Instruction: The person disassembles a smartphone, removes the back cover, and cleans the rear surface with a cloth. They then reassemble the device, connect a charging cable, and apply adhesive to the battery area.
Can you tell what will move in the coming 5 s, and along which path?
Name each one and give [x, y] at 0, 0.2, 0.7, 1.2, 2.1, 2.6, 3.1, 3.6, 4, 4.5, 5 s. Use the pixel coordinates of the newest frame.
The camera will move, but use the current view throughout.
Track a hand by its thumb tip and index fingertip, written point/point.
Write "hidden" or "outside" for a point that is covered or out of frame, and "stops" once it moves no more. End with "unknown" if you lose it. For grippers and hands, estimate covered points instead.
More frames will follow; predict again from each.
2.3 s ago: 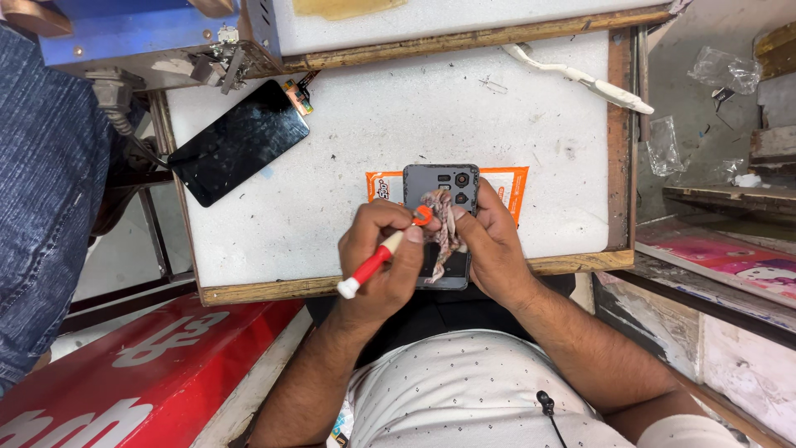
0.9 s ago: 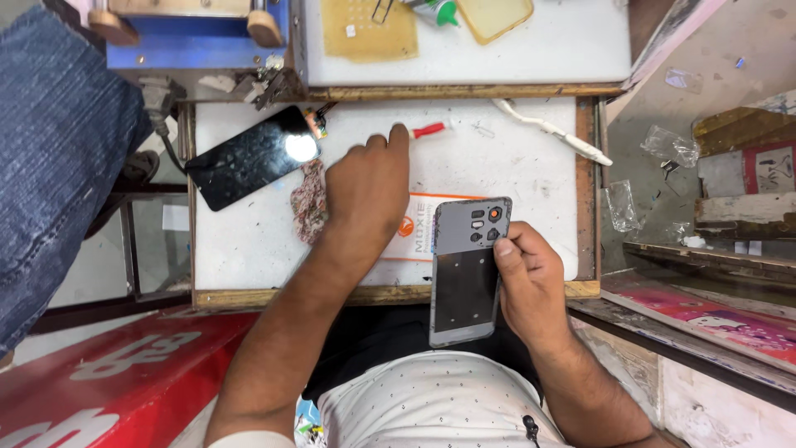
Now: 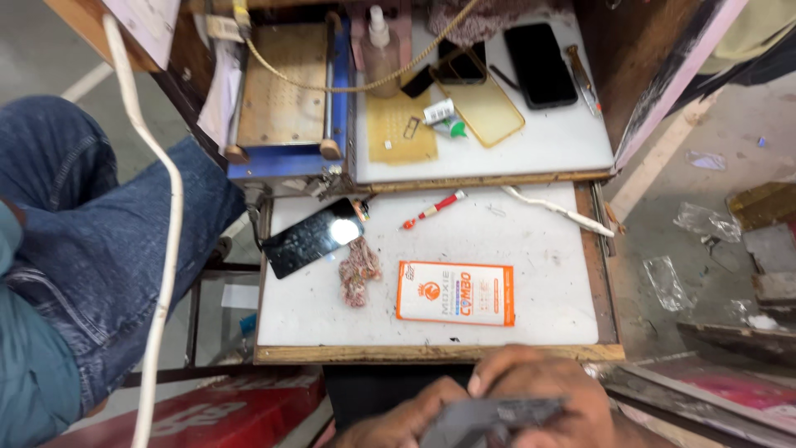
blue phone back cover: [488, 423] [510, 403] [521, 338] [538, 315] [544, 289] [544, 287] [534, 297] [530, 295] [555, 279] [541, 300] [517, 298]
left hand: [402, 394]/[478, 383] [440, 406]/[499, 406] [473, 374]/[470, 382] [483, 365]/[461, 384] [472, 330]/[476, 314] [482, 317]/[483, 320] [478, 319]/[474, 335] [475, 321]/[473, 341] [473, 329]/[474, 317] [466, 327]/[467, 322] [427, 292]/[421, 274]
right hand: [533, 434]/[505, 413] [561, 438]/[536, 413] [563, 333]/[556, 346] [545, 326]/[520, 311] [547, 299]/[523, 292] [542, 301]/[522, 301] [533, 311]/[513, 304] [527, 310]/[507, 310] [558, 290]/[536, 280] [529, 310]/[527, 311] [524, 306]/[505, 305]

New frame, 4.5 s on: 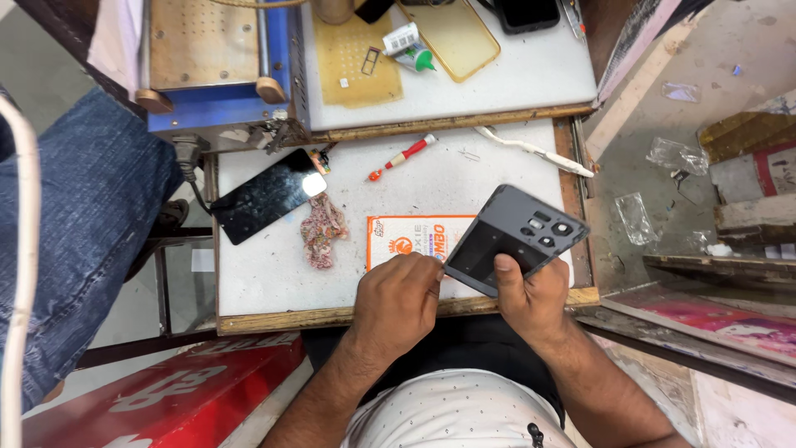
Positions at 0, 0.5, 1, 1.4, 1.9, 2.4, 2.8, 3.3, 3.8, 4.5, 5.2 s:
blue phone back cover: [514, 243] [488, 241] [431, 259] [385, 205] [414, 218] [418, 226] [429, 241] [412, 237] [512, 340] [356, 210] [398, 231]
left hand: [435, 276]/[436, 271] [391, 243]/[384, 223] [402, 242]/[431, 214] [341, 225]/[425, 200] [366, 228]/[448, 210] [382, 257]/[459, 224] [415, 294]/[454, 235] [396, 297]/[438, 230] [493, 384]/[512, 311] [320, 237]/[378, 189] [376, 276]/[435, 226]
right hand: [501, 254]/[499, 254] [495, 248]/[476, 247] [463, 284]/[455, 312] [449, 324]/[454, 350] [493, 367]/[479, 366] [472, 288]/[471, 277] [472, 270]/[479, 266] [463, 288]/[457, 281] [466, 284]/[468, 295] [445, 358]/[451, 353] [463, 277]/[460, 264]

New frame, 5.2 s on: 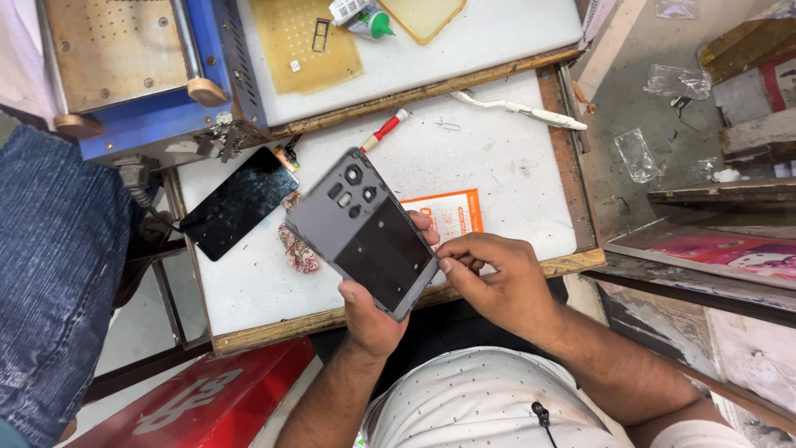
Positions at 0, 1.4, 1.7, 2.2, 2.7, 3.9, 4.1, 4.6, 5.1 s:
blue phone back cover: [363, 234] [377, 235] [413, 244] [420, 243] [370, 256] [316, 215] [300, 196] [298, 198] [294, 222]
smartphone with printed screen film: hidden hidden hidden hidden hidden [465, 6] [465, 6] outside outside
yellow rubber band: hidden hidden hidden hidden hidden [469, 9] [469, 9] outside [564, 31]
left hand: [341, 291]/[405, 219] [344, 278]/[419, 224] [400, 296]/[427, 228] [400, 292]/[431, 239] [330, 283]/[417, 261] [332, 250]/[316, 210] [318, 232]/[273, 195] [326, 224]/[300, 197] [419, 184]/[385, 121]
right hand: [446, 265]/[442, 251] [456, 249]/[446, 233] [446, 254]/[443, 242] [447, 252]/[454, 245] [650, 153]/[656, 158] [502, 213]/[498, 203] [533, 170]/[540, 165] [420, 49]/outside [674, 6]/outside

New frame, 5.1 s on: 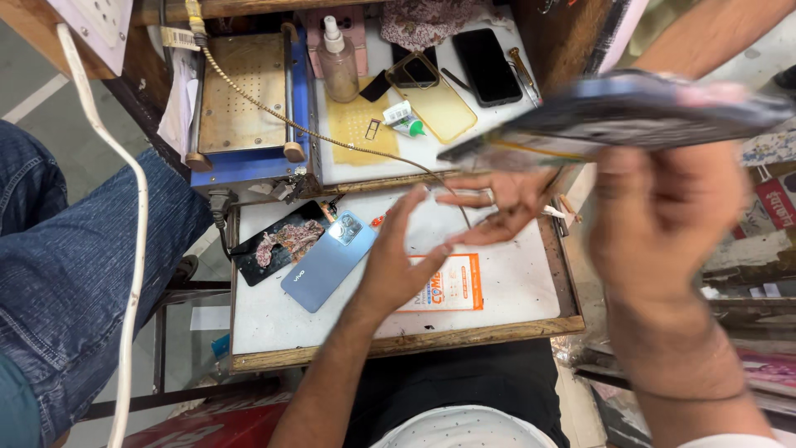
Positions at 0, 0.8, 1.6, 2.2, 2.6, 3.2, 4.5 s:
smartphone with printed screen film: [616, 122] [569, 250] [515, 267] [464, 286] [469, 284] [466, 281] [414, 304]
braided gold charging cable: [348, 146] [348, 146] [405, 258] [290, 295] stops
yellow rubber band: [547, 147] [571, 243] [516, 260] [461, 284] [468, 283] [465, 280] [438, 314]
left hand: [443, 247]/[424, 198] [471, 437]/[449, 418] [366, 323]/[355, 302] [356, 378]/[335, 343] [470, 349]/[447, 299] [454, 327]/[431, 286] [404, 306]/[420, 297]
right hand: [599, 142]/[602, 113] [595, 215]/[548, 206] [573, 242]/[503, 218] [509, 267]/[443, 253] [510, 263]/[449, 250] [509, 261]/[447, 249] [475, 335]/[482, 330]

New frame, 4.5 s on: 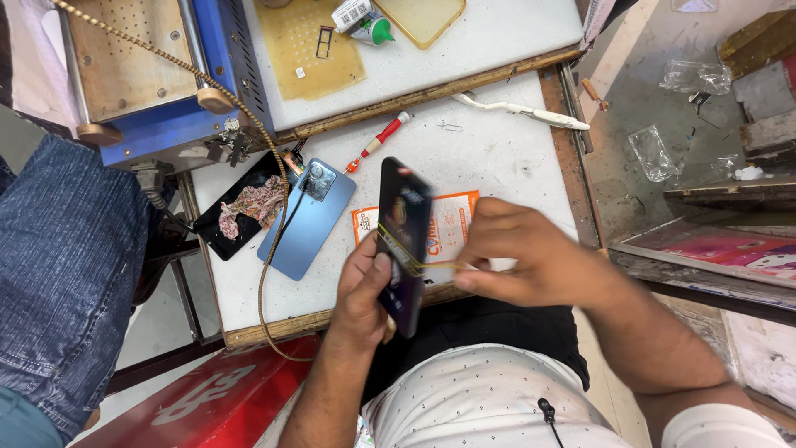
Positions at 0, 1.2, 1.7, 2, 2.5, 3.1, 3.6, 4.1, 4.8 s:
smartphone with printed screen film: [403, 246] [429, 240] [438, 238] stops
yellow rubber band: [425, 263] [478, 129] stops
SIM tray: [325, 42] [325, 42] [325, 42] [325, 42] [334, 35] [493, 166] [499, 160] [484, 174] [473, 183]
small white SIM card: [300, 72] [300, 72] [300, 72] hidden hidden hidden hidden [457, 185] [465, 189]
left hand: [386, 258]/[407, 241] [415, 282]/[409, 245] [420, 265]/[397, 198] [329, 95]/[312, 56] [333, 53]/[316, 51] [309, 89]/[301, 61] [380, 109]/[374, 105] [461, 193]/[463, 177] [464, 195]/[460, 185]
right hand: [469, 284]/[478, 277] [503, 123]/[501, 115] [486, 236]/[477, 205] [514, 216]/[505, 198] [527, 208]/[519, 197] [507, 157]/[500, 147] [502, 165]/[504, 154] [489, 180]/[489, 168] [481, 191]/[477, 166]

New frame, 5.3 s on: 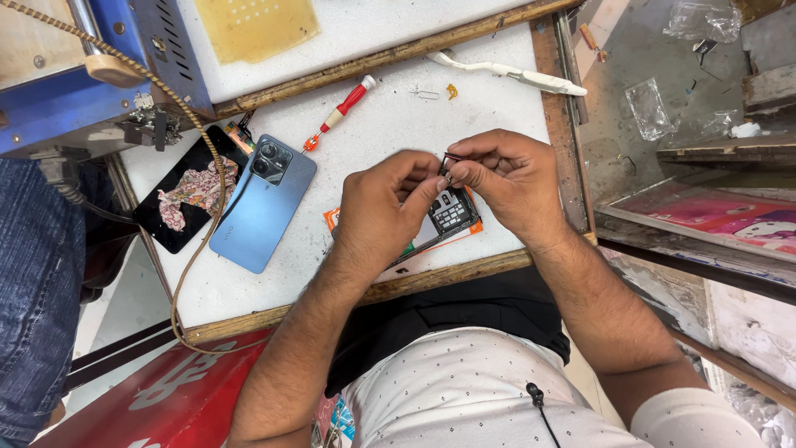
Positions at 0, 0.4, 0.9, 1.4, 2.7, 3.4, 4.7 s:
smartphone with printed screen film: [429, 224] [420, 222] [406, 221] [442, 227] [436, 290] [429, 255] [434, 248]
SIM tray: [445, 165] [394, 196] [391, 216] [408, 235] [353, 242] [404, 253] [410, 248]
small white SIM card: [445, 177] [437, 198] [426, 225] [414, 252] [366, 259] [405, 251] hidden
left hand: [444, 182]/[439, 168] [392, 213]/[397, 172] [389, 233]/[397, 192] [416, 252]/[414, 211] [374, 261]/[375, 207] [404, 257]/[398, 247] [410, 251]/[408, 247]
right hand: [458, 169]/[458, 152] [448, 241]/[462, 170] [423, 242]/[447, 215] [432, 241]/[448, 184] [433, 309]/[436, 276] [423, 265]/[424, 257] [427, 255]/[429, 250]

